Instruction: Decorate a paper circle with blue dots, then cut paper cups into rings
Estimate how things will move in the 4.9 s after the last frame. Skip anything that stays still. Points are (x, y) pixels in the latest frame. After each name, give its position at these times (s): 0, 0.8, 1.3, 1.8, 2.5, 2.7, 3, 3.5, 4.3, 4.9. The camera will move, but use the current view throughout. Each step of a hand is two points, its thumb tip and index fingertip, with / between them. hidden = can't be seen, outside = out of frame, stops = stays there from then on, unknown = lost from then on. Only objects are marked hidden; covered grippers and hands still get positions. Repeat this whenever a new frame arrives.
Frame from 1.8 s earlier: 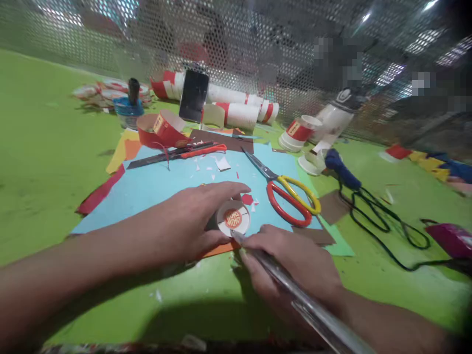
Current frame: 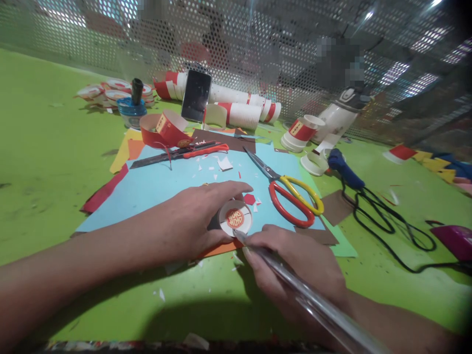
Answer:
clear silver pen: (305, 294) (307, 294) (306, 291) (307, 290) (310, 295) (310, 294) (310, 294) (314, 293) (321, 290) (321, 291)
right hand: (252, 248)/(246, 251) (251, 248)/(246, 251) (255, 241)/(254, 264) (253, 244)/(248, 252) (252, 245)/(247, 254) (252, 241)/(249, 253) (251, 243)/(246, 252) (250, 244)/(245, 247) stops

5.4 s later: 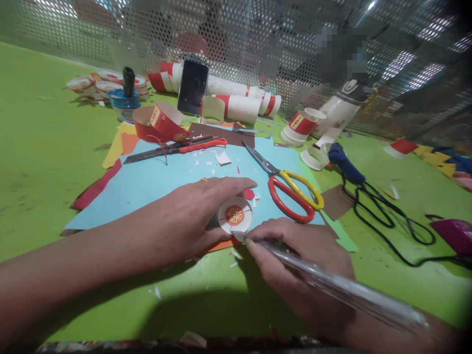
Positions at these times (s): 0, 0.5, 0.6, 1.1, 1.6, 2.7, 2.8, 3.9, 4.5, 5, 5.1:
white paper circle with red and gold emblem: (235, 215) (236, 216) (236, 217) (237, 216) (237, 217) (250, 219) (249, 216) (237, 213) (234, 218) stops
clear silver pen: (326, 280) (319, 250) (315, 243) (312, 223) (351, 222) (323, 215) (326, 216) (381, 224) (331, 225) (319, 239) (319, 239)
left hand: (236, 227)/(253, 189) (239, 233)/(259, 195) (236, 231)/(262, 194) (244, 231)/(255, 191) (236, 229)/(254, 188) (251, 241)/(270, 184) (251, 240)/(269, 182) (240, 232)/(256, 173) (237, 239)/(252, 187) stops
right hand: (252, 237)/(247, 244) (254, 236)/(252, 247) (253, 235)/(251, 246) (258, 217)/(259, 232) (286, 201)/(277, 212) (266, 209)/(272, 201) (267, 210)/(273, 199) (307, 191)/(285, 182) (265, 217)/(264, 222) (254, 230)/(252, 236) (256, 229)/(255, 236)

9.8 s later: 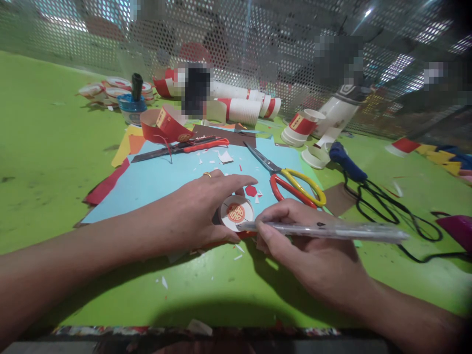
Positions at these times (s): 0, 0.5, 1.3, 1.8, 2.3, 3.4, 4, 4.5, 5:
white paper circle with red and gold emblem: (236, 213) (237, 214) (237, 213) (237, 213) (238, 214) (242, 215) (253, 212) (246, 205) (246, 211)
clear silver pen: (322, 231) (322, 231) (323, 228) (321, 228) (322, 225) (346, 205) (327, 209) (322, 221) (317, 216)
left hand: (238, 231)/(251, 184) (237, 230)/(254, 185) (236, 229)/(253, 185) (240, 230)/(255, 185) (238, 230)/(258, 185) (240, 234)/(263, 184) (252, 229)/(277, 183) (260, 233)/(262, 172) (255, 234)/(266, 177)
right hand: (258, 226)/(257, 235) (258, 225)/(256, 231) (259, 223)/(256, 230) (260, 228)/(260, 237) (260, 224)/(259, 232) (296, 179)/(288, 174) (267, 203)/(270, 194) (263, 210)/(269, 203) (262, 209)/(269, 201)

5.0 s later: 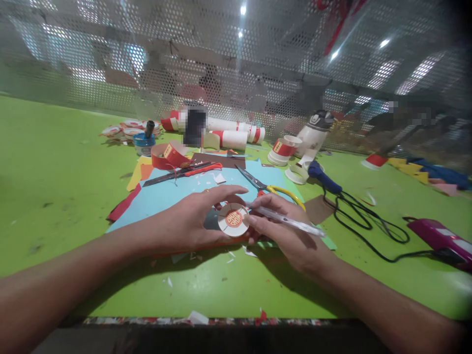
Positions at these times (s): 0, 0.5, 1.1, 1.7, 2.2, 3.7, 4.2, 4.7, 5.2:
clear silver pen: (285, 219) (282, 219) (291, 216) (287, 226) (286, 229) (286, 231) (286, 235) (288, 236) (288, 230)
left hand: (240, 236)/(248, 193) (243, 235)/(246, 191) (228, 240)/(242, 196) (228, 240)/(241, 197) (226, 240)/(240, 196) (230, 239)/(242, 197) (232, 239)/(242, 196) (226, 239)/(240, 196) (231, 238)/(241, 197)
right hand: (244, 216)/(251, 211) (242, 217)/(249, 212) (254, 209)/(244, 226) (241, 227)/(243, 231) (241, 230)/(242, 235) stops

